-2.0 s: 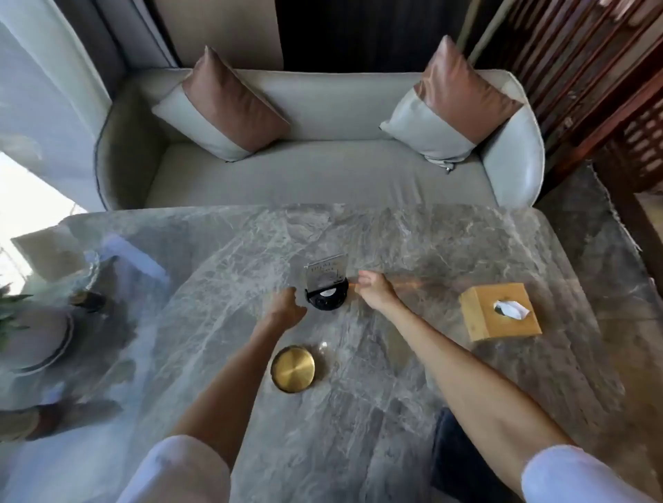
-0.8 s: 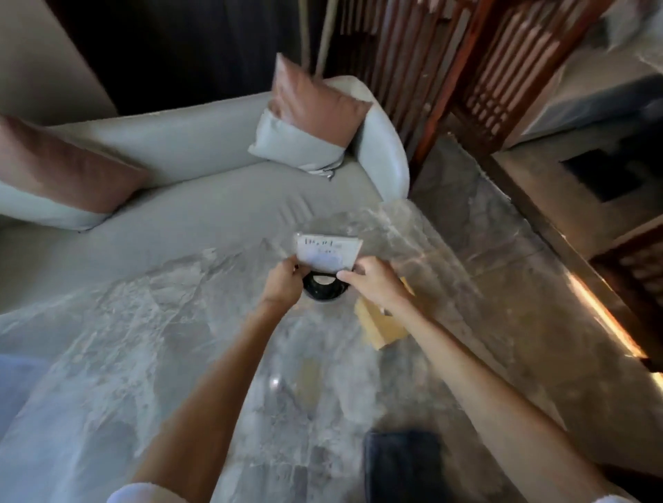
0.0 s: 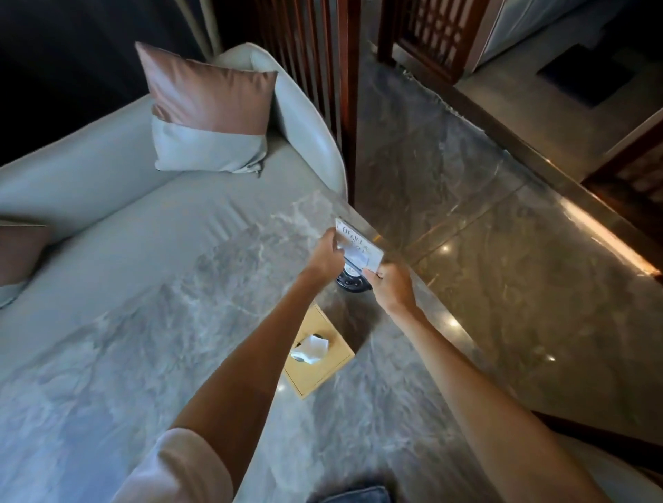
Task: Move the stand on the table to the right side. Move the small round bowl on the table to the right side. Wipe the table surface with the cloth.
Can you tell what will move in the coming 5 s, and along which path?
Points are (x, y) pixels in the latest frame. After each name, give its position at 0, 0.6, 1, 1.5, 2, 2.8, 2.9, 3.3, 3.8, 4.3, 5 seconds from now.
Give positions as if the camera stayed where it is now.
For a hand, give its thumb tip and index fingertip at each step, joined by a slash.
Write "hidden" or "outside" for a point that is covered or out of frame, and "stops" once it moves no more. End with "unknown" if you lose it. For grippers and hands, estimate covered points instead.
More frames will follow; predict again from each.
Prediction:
small round gold bowl: outside outside outside outside (332, 450) (450, 394) stops
dark grey folded cloth: (357, 496) (357, 496) (357, 496) (357, 496) (357, 496) (357, 496) (357, 496) (357, 496) (357, 496) outside outside
left hand: (331, 258)/(341, 244) (283, 298)/(287, 283) outside outside (315, 492)/(306, 443) (439, 410)/(424, 376) (436, 412)/(422, 375) (431, 414)/(412, 373) outside outside outside
right hand: (363, 271)/(371, 280) (367, 299)/(371, 283) outside outside (355, 468)/(342, 458) (475, 411)/(462, 404) (474, 411)/(460, 402) (470, 412)/(464, 388) (426, 491)/outside outside outside

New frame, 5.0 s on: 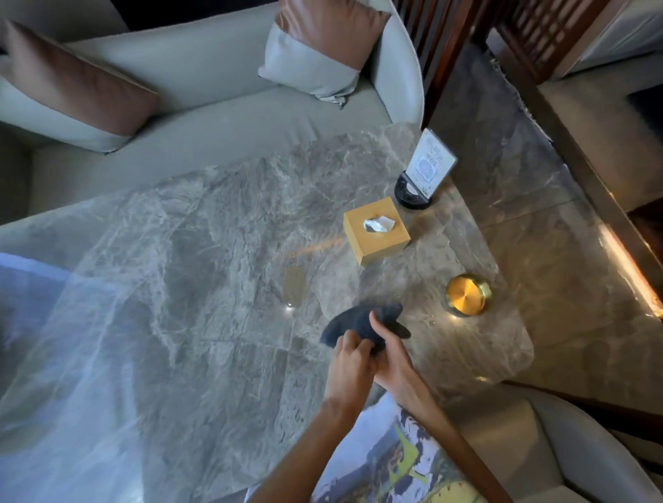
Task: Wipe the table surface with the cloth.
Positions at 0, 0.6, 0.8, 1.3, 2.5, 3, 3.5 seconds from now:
dark grey folded cloth: (362, 323) (320, 296) (328, 265) (305, 246) (286, 291) (289, 297) (291, 311)
left hand: (366, 357)/(370, 359) (263, 314)/(272, 306) (227, 284)/(231, 269) (227, 272)/(222, 251) stops
right hand: (370, 319)/(353, 335) (317, 286)/(311, 297) (309, 259)/(318, 254) (290, 262)/(297, 239) (265, 320)/(270, 292) (256, 297)/(269, 269) (268, 303)/(272, 282)

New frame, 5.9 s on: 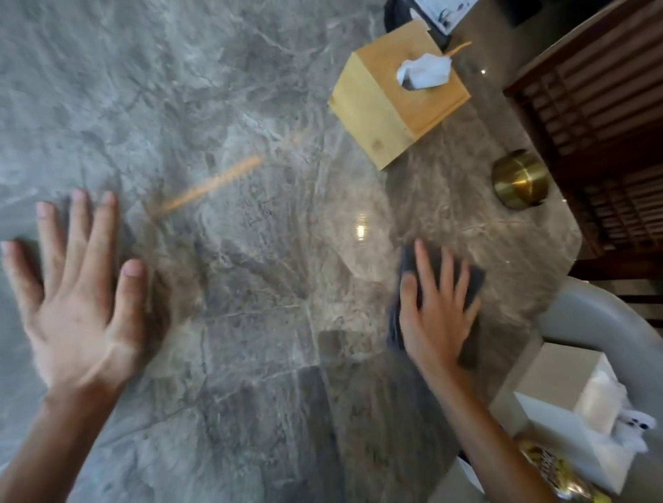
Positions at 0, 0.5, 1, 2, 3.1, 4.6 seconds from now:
dark grey folded cloth: (436, 306) (345, 293) (285, 189) (268, 145) (270, 342) (307, 347)
left hand: (129, 258)/(101, 196) (101, 261)/(73, 200) (62, 273)/(26, 208) (63, 279)/(27, 215) (74, 279)/(44, 215) (70, 272)/(39, 212)
right hand: (418, 277)/(430, 244) (298, 290)/(289, 247) (240, 199)/(210, 163) (210, 140)/(194, 91) (236, 389)/(190, 357) (265, 391)/(232, 354)

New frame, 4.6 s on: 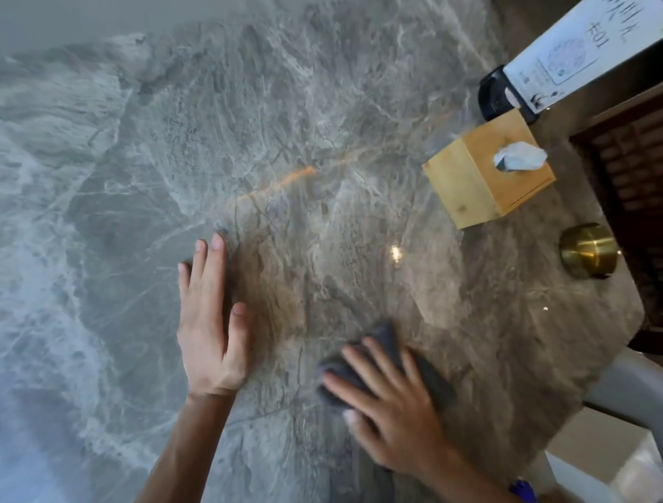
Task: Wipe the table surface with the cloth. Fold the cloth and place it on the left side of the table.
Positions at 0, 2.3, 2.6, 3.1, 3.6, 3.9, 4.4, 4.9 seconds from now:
dark grey folded cloth: (383, 379) outside outside outside outside outside outside outside
left hand: (235, 294)/(214, 244) outside outside outside outside outside outside outside
right hand: (342, 408)/(322, 372) outside outside/(399, 481) outside outside outside outside outside

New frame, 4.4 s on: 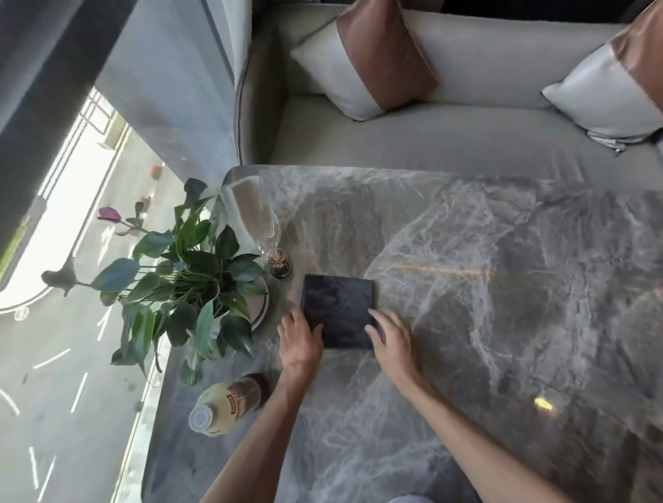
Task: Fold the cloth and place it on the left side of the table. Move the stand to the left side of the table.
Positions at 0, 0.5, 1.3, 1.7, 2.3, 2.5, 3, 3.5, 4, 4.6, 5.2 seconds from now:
left hand: (317, 327)/(301, 318) (319, 332)/(303, 304) (337, 350)/(331, 310) (450, 379)/(448, 364) outside outside outside outside outside outside outside
right hand: (367, 325)/(369, 310) (367, 324)/(372, 299) (370, 350)/(372, 328) (535, 407)/(532, 406) outside outside outside outside outside outside outside

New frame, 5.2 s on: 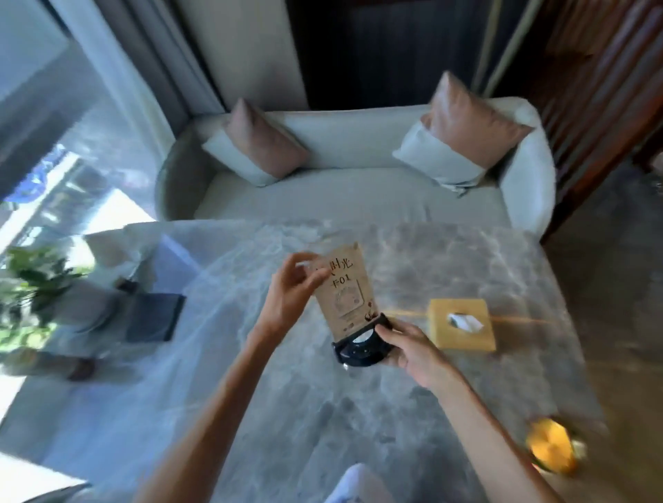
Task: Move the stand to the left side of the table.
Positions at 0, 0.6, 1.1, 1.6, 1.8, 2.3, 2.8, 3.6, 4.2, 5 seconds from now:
card sign stand with black round base: (350, 305) (80, 380) outside (25, 403) (29, 395) (49, 369) (58, 355) stops
drink bottle with cream label and white cap: (43, 364) (43, 364) (43, 364) (43, 364) (44, 362) (67, 355) (96, 351) (82, 360) outside outside
left hand: (327, 273)/(321, 265) (71, 406)/(69, 400) outside (17, 420)/(22, 414) (19, 413)/(23, 407) (43, 387)/(47, 382) (58, 375)/(55, 374) (55, 388)/(34, 386) outside (26, 359)/(14, 343)
right hand: (377, 332)/(370, 325) (105, 391)/(107, 388) (13, 431)/(15, 414) (73, 390)/(95, 373) (44, 390)/(80, 353) (76, 374)/(90, 355) (107, 371)/(116, 352) (92, 381)/(106, 361) outside unknown

